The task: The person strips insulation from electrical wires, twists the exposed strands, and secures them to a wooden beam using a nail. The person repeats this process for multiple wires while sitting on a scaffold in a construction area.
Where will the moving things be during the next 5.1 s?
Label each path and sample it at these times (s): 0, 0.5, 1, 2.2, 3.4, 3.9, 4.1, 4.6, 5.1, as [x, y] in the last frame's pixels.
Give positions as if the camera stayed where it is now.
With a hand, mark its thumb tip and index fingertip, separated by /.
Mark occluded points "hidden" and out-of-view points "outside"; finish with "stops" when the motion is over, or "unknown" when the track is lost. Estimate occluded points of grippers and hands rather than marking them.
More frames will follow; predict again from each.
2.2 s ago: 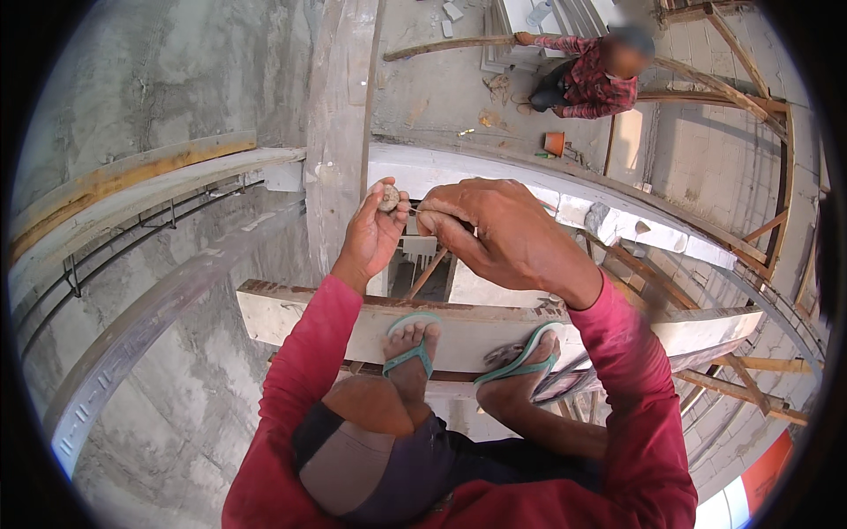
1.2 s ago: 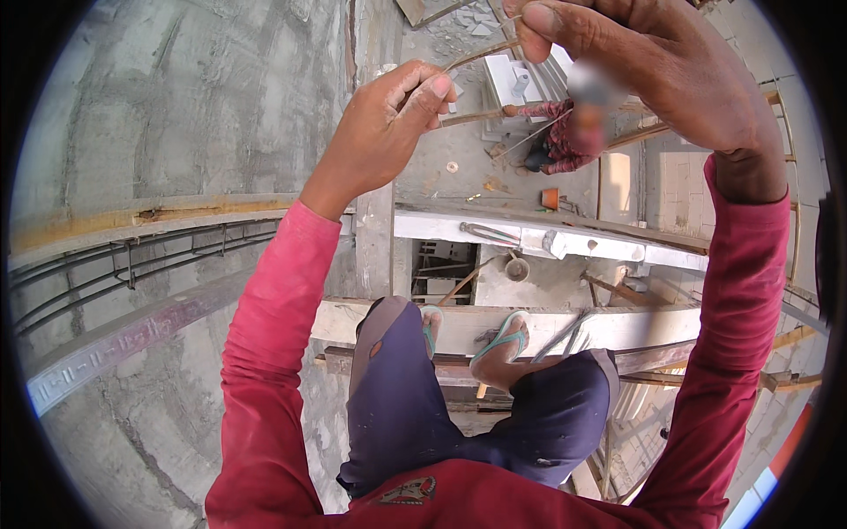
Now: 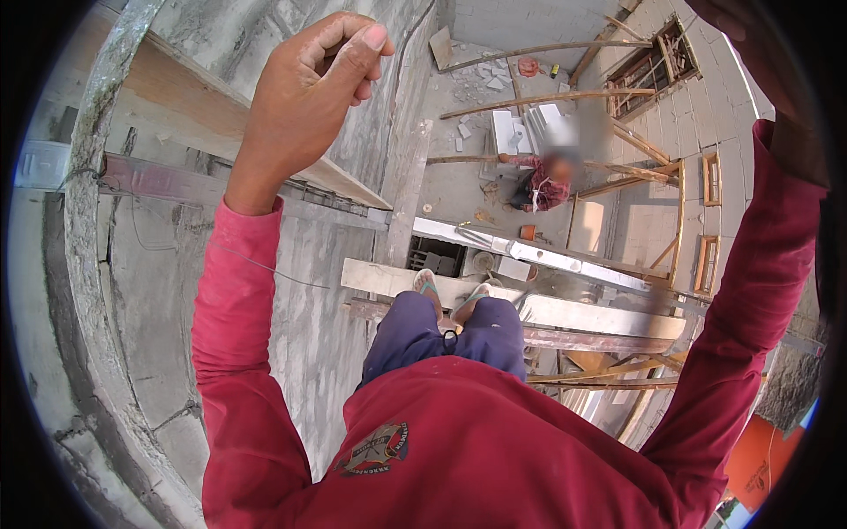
metal pincers: [475, 238] [475, 238] [475, 238] [475, 238] [475, 238] [464, 238] [463, 240] [421, 194] [214, 73]
small round stone weight: [427, 208] [407, 200] [386, 193] hidden hidden hidden hidden hidden hidden
thin white string: hidden hidden hidden [136, 123] hidden hidden hidden [260, 253] hidden
left hand: [381, 32]/[388, 57] [243, 33]/[264, 40] [233, 60]/[254, 59] [194, 158]/[217, 152] unknown

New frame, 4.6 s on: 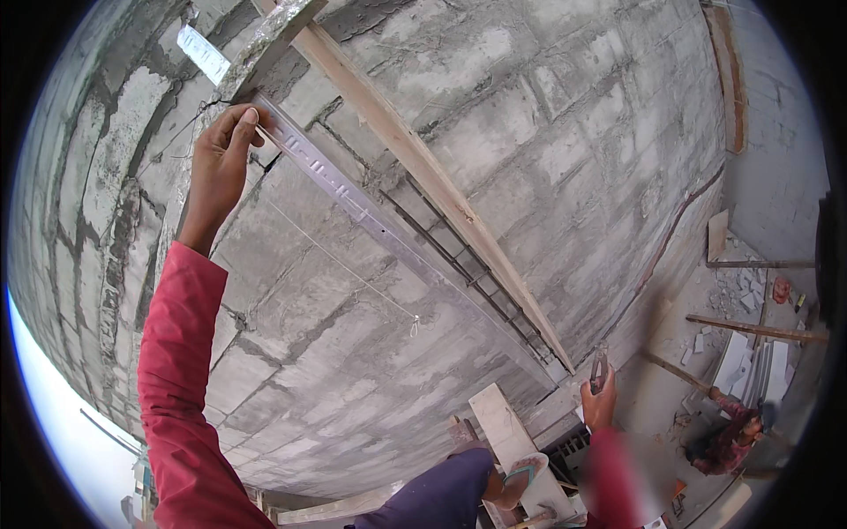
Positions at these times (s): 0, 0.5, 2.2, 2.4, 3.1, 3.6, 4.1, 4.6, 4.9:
metal pincers: [598, 373] [315, 36] [367, 134] [350, 137] [394, 106] [318, 26] [295, 14] [276, 23] [268, 40]
thin white string: [337, 259] hidden [250, 199] [288, 119] [291, 134] [308, 123] [263, 74] [231, 64] [217, 54]
left hand: [255, 114]/[268, 117] [271, 129]/[280, 124] unknown
right hand: [587, 384]/[601, 366] [309, 54]/[313, 62] [285, 63]/[299, 60] [292, 64]/[313, 63] [295, 49]/[316, 62] [295, 61]/[315, 67] [259, 42]/[270, 39] [250, 47]/[266, 54] [243, 67]/[263, 79]

